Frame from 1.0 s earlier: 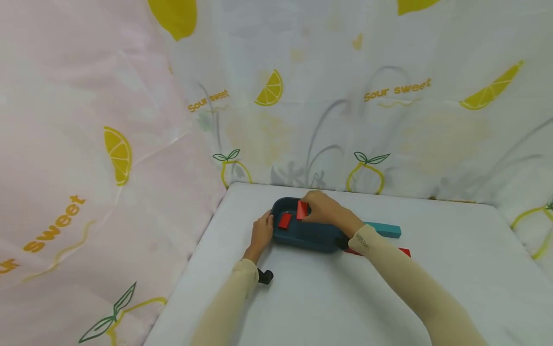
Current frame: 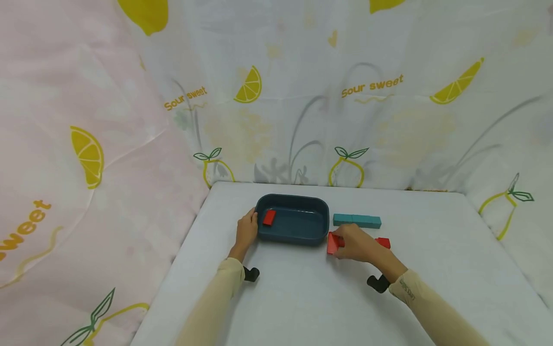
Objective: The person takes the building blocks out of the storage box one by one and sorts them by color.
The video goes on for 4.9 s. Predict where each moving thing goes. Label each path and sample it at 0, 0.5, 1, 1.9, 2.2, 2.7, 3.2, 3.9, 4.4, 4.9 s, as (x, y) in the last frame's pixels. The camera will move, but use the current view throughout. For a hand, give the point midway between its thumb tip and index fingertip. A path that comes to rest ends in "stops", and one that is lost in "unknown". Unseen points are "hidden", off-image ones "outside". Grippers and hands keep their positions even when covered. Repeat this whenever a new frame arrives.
red rectangular block: (333, 244) (331, 257) (330, 263) stops
right hand: (328, 248) (326, 260) (325, 265) (308, 240) (290, 221) (269, 209) (263, 213) (264, 223) (263, 223) (265, 216)

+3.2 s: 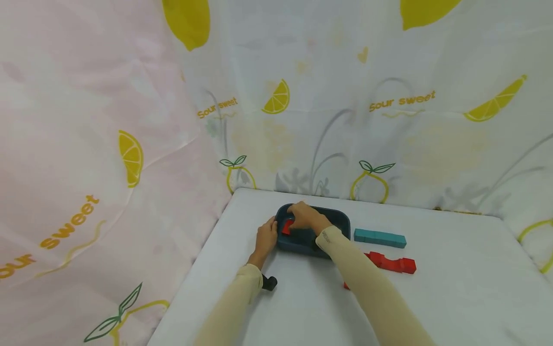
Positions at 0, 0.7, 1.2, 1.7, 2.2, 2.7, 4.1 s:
red rectangular block: (287, 227) (285, 228) (285, 228) (288, 220) (313, 218) (346, 226) (365, 279)
right hand: (284, 221) (284, 231) (283, 231) (286, 224) (308, 220) (340, 228) (358, 279)

